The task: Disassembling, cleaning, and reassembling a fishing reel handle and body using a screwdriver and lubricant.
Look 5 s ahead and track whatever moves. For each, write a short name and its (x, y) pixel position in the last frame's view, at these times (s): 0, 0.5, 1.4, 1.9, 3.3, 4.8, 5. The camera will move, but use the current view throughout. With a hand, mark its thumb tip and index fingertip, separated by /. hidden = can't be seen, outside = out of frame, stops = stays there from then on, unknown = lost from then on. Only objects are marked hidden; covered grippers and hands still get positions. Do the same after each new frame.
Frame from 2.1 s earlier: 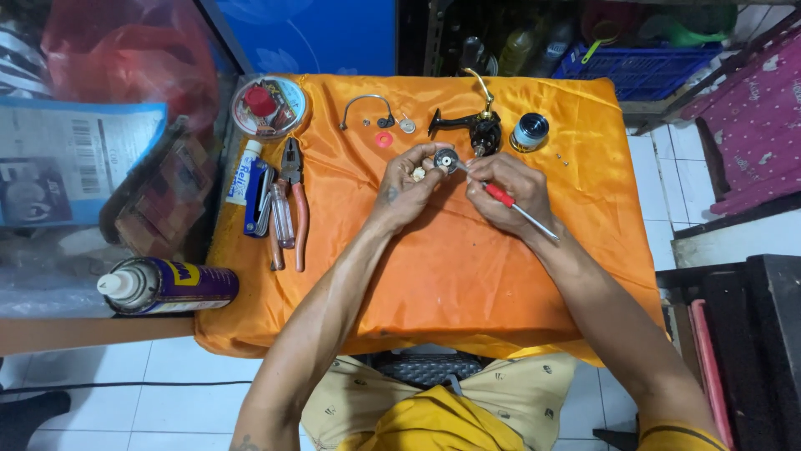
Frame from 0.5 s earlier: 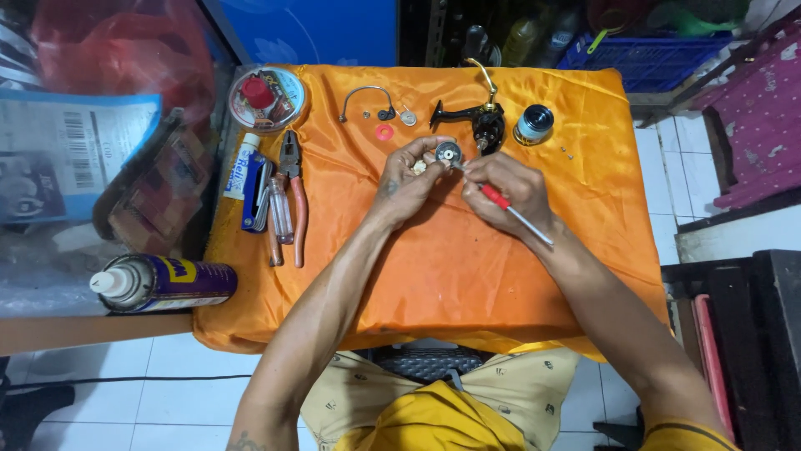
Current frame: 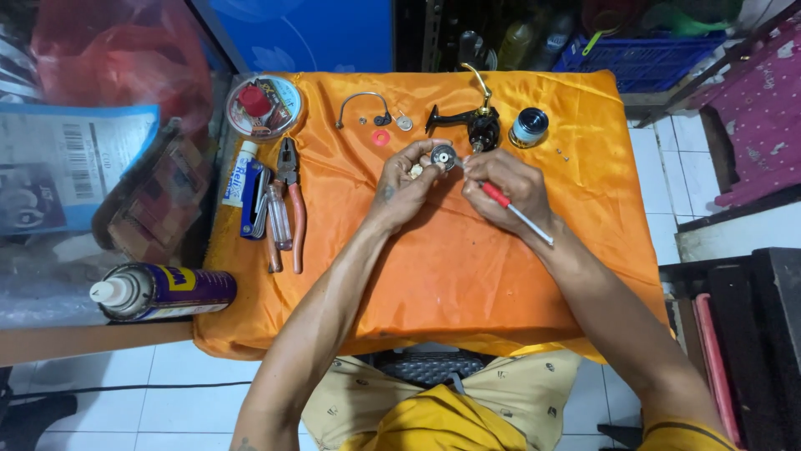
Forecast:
red-handled screwdriver: (503, 202) (520, 189) (513, 199) (509, 201) (504, 202) (519, 186) (518, 188)

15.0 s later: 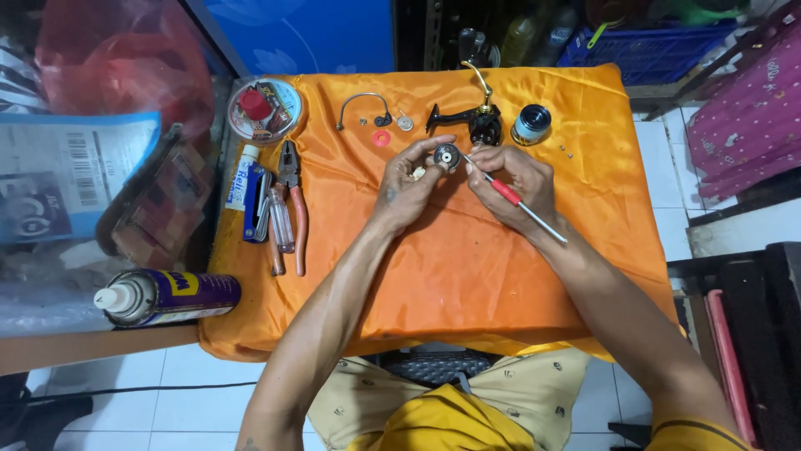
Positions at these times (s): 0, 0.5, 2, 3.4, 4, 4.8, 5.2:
red-handled screwdriver: (512, 197) (507, 203) (508, 204) (506, 203) (506, 204) (522, 188) (529, 190)

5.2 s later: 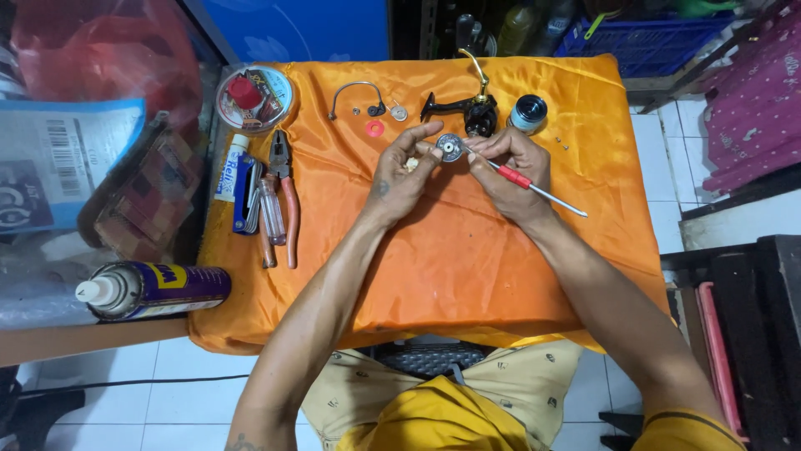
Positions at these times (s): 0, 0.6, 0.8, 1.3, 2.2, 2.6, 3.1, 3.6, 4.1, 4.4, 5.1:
red-handled screwdriver: (523, 182) (524, 177) (524, 180) (520, 181) (501, 196) (507, 193) stops
left hand: (438, 155)/(438, 122) (442, 142)/(446, 126) (446, 145)/(450, 119) (447, 155)/(449, 135) (445, 157)/(445, 135) (446, 157)/(451, 120) (445, 158)/(452, 121) (450, 159)/(456, 125) stops

